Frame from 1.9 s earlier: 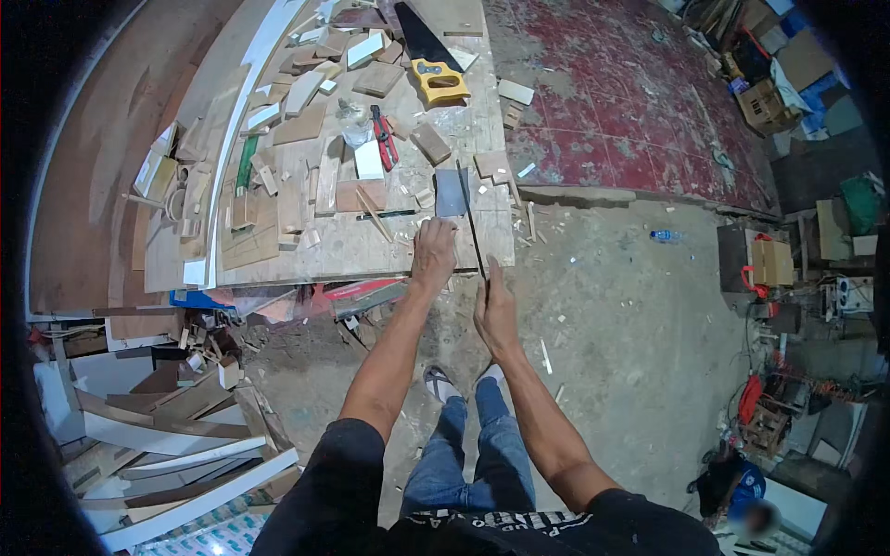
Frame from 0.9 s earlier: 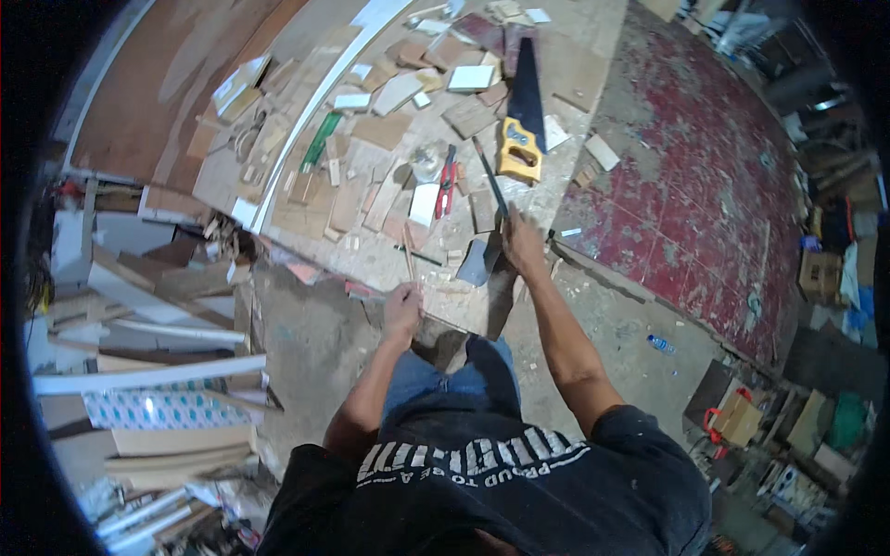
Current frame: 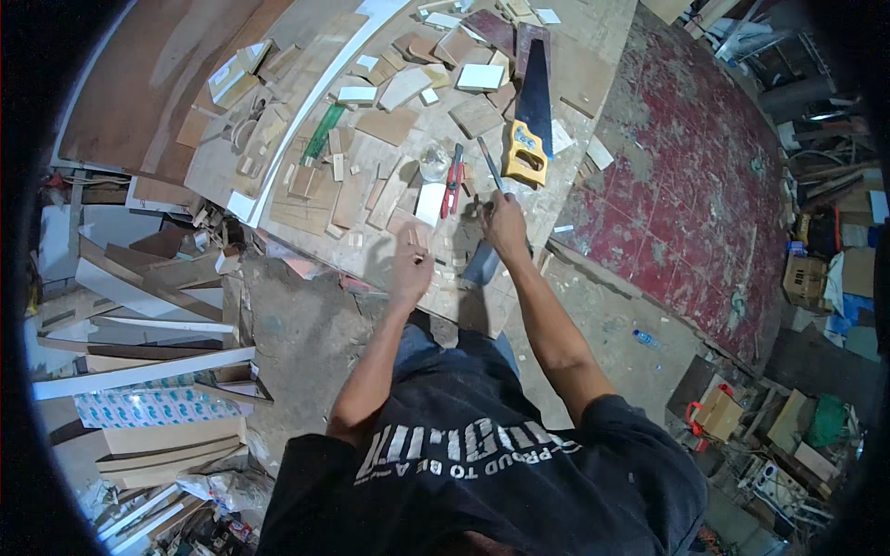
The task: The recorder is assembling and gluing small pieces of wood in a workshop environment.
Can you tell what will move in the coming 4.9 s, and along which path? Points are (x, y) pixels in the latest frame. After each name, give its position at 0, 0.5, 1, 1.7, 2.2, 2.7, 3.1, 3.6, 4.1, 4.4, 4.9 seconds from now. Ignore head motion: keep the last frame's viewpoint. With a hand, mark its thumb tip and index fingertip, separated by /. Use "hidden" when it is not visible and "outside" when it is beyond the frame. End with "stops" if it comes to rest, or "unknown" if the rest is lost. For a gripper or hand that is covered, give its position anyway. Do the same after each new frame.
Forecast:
piece of sandpaper: (480, 263) (485, 249) (491, 218) (546, 199) (541, 201) (537, 203) (543, 206) (549, 182) (553, 186) (561, 177) (576, 173)
rectangular wooden sanding block: (485, 213) (510, 244) (494, 204) (543, 193) (539, 195) (534, 196) (539, 200) (546, 177) (548, 181) (557, 171) (578, 159)
short thin wooden dowel: (437, 261) (452, 230) (470, 194) (496, 177) (503, 171) (511, 157) (517, 157) (503, 165) (527, 179) (525, 185) (539, 198)
left hand: (429, 253)/(428, 244) (475, 243)/(471, 242) (476, 195)/(479, 195) (498, 183)/(494, 155) (510, 173)/(509, 159) (515, 173)/(521, 145) (526, 173)/(527, 147) (508, 160)/(496, 138) (521, 192)/(530, 167) (520, 200)/(532, 173) (538, 217)/(543, 188)
right hand: (485, 207)/(496, 199) (521, 241)/(515, 234) (492, 215)/(504, 199) (552, 203)/(548, 187) (549, 203)/(550, 177) (539, 214)/(541, 184) (543, 212)/(546, 185) (552, 184)/(546, 165) (565, 195)/(556, 167) (562, 188)/(565, 157) (571, 191)/(588, 161)

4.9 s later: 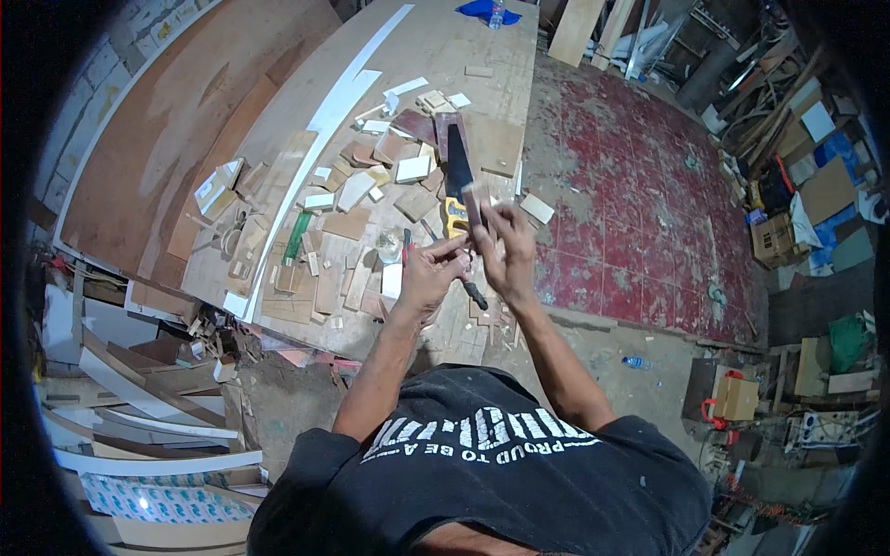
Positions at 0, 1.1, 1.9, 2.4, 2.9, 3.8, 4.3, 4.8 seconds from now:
piece of sandpaper: (473, 213) (495, 227) (474, 242) (468, 248) (475, 230) (472, 222) (476, 216) (472, 225)
rectangular wooden sanding block: (480, 206) (501, 217) (479, 235) (473, 241) (480, 223) (476, 215) (481, 208) (477, 216)
right hand: (483, 231)/(488, 205) (510, 247)/(500, 223) (501, 259)/(484, 239) (496, 269)/(476, 248) (500, 252)/(486, 226) (497, 246)/(480, 224) (501, 240)/(482, 215) (495, 246)/(476, 218)

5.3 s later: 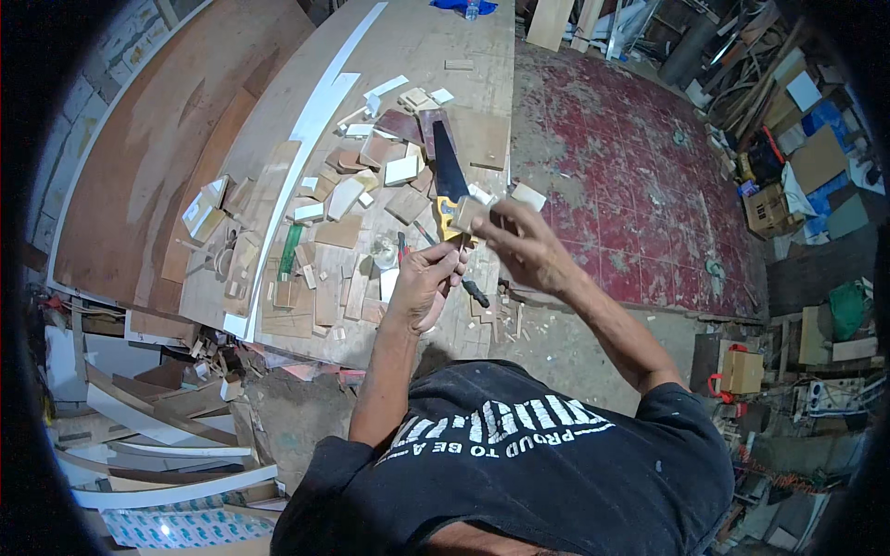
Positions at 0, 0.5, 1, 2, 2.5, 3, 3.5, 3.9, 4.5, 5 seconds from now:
piece of sandpaper: (469, 224) (468, 229) (491, 209) (490, 255) (491, 257) (475, 251) (469, 267) (493, 219) (464, 273) (467, 266)
rectangular wooden sanding block: (473, 215) (472, 220) (495, 201) (491, 254) (492, 256) (480, 242) (474, 257) (498, 208) (469, 263) (470, 255)
short thin wooden dowel: (462, 246) (463, 248) (464, 248) (464, 242) (472, 255) (468, 268) (469, 279) (470, 268) (462, 285) (469, 281)
left hand: (455, 253)/(462, 248) (459, 262)/(466, 249) (462, 262)/(466, 243) (469, 264)/(458, 223) (472, 268)/(468, 246) (469, 281)/(470, 262) (472, 288)/(475, 274) (468, 285)/(470, 265) stops
right hand: (497, 246)/(478, 222) (497, 253)/(476, 228) (514, 234)/(499, 211) (500, 264)/(497, 233) (498, 270)/(497, 238) (499, 268)/(486, 243) (505, 276)/(485, 259) (514, 249)/(498, 229) (506, 271)/(484, 261) (501, 264)/(484, 250)

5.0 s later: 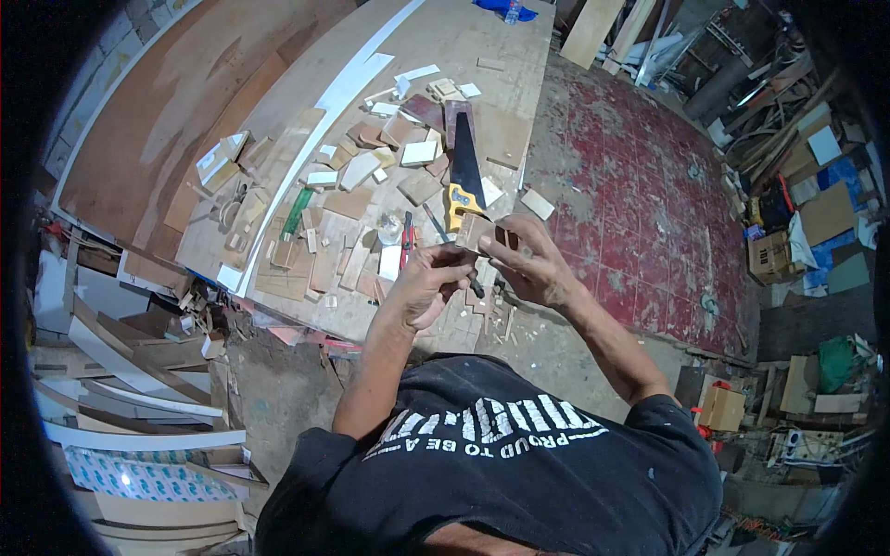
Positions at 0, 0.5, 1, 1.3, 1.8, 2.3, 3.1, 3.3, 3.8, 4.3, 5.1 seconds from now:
piece of sandpaper: (471, 242) (481, 224) (478, 219) (479, 218) (511, 191) (483, 238) (439, 280) stops
rectangular wooden sanding block: (476, 234) (486, 216) (483, 209) (484, 210) (520, 183) (485, 236) (441, 279) stops
short thin wooden dowel: (470, 259) (472, 246) (469, 242) (466, 244) (460, 241) (449, 256) (355, 327) (357, 309) (382, 287) (353, 278) (318, 210)
small box-shaped wooden assembly: (284, 253) (284, 253) (284, 253) (284, 253) (284, 253) (284, 253) (284, 253) (284, 253) (284, 255) (284, 268) (293, 277)
left hand: (469, 266)/(476, 246) (467, 263)/(472, 247) (469, 252)/(473, 234) (467, 255)/(470, 241) (462, 255)/(466, 233) (449, 272)/(452, 254) (358, 335)/(356, 326) (354, 319)/(354, 309) (298, 258)/(283, 250) (287, 265)/(286, 263) (293, 273)/(295, 280)
right hand: (504, 248)/(490, 228) (499, 255)/(484, 233) (503, 243)/(488, 216) (496, 257)/(477, 232) (521, 217)/(515, 187) (489, 243)/(479, 222) (397, 309)/(395, 299) (358, 314)/(358, 306) (388, 290)/(385, 290) (351, 277)/(357, 269) (308, 217)/(314, 214)

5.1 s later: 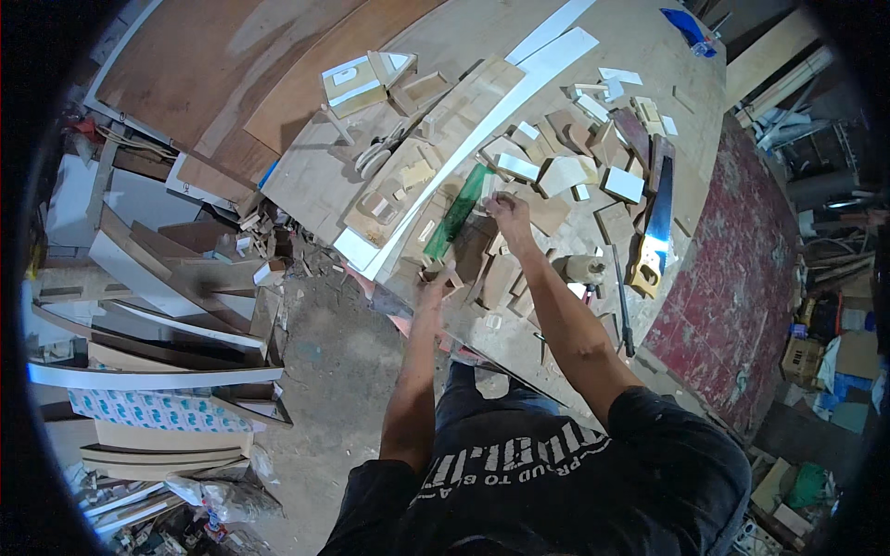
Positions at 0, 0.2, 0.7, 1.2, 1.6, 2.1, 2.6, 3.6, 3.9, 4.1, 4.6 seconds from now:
short thin wooden dowel: (489, 202) (488, 218) (572, 285) (645, 328) (707, 370) (648, 309) (594, 342) hidden hidden hidden hidden
small box-shaped wooden assembly: (441, 275) (438, 269) (549, 269) (619, 292) (624, 298) (637, 303) (579, 341) (558, 340) (559, 339) (565, 335) (581, 343)
left hand: (441, 269)/(430, 269) (437, 256)/(437, 253) (540, 277)/(529, 234) (619, 294)/(610, 251) (625, 303)/(610, 259) (633, 309)/(623, 269) (574, 353)/(571, 314) (453, 287)/(435, 255) (452, 284)/(442, 247) (460, 270)/(452, 240) (492, 252)/(493, 253)
right hand: (477, 207)/(481, 203) (489, 223)/(485, 212) (562, 305)/(572, 288) (784, 475)/(803, 455) (727, 378)/(735, 356) (656, 326)/(660, 318) (600, 344)/(600, 340) (558, 319)/(550, 318) (567, 321)/(560, 319) (570, 317)/(564, 316) (586, 324)/(578, 322)

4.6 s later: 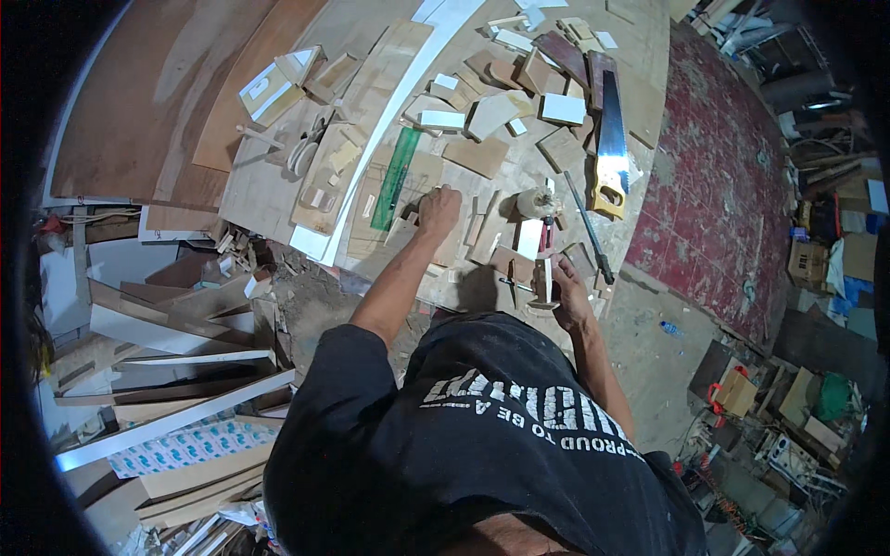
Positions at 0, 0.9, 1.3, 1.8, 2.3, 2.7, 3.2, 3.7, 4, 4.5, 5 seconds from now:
small box-shaped wooden assembly: (545, 282) (534, 268) (538, 276) (544, 292) (569, 289) (561, 285) (558, 293) (571, 307) (568, 300) (564, 304) (541, 303)
tiny light wood piece: hidden (514, 244) (528, 264) (535, 261) (564, 279) (543, 262) (549, 284) (541, 275) (537, 269) (562, 272) (544, 252)
left hand: (448, 205)/(450, 205) (509, 259)/(513, 234) (523, 278)/(523, 259) (530, 278)/(528, 262) (557, 294)/(560, 282) (536, 271)/(536, 261) (548, 295)/(545, 262) (526, 275)/(531, 255) (533, 276)/(540, 254) (558, 294)/(565, 257) (540, 263)/(550, 241)
right hand: (551, 261)/(543, 259) (546, 257)/(554, 249) (556, 274)/(558, 276) (565, 287)/(563, 288) (582, 291)/(575, 298) (567, 297)/(568, 287) (578, 292)/(571, 291) (594, 308)/(588, 320) (598, 309)/(581, 312) (589, 301)/(577, 315) (595, 317)/(597, 310)

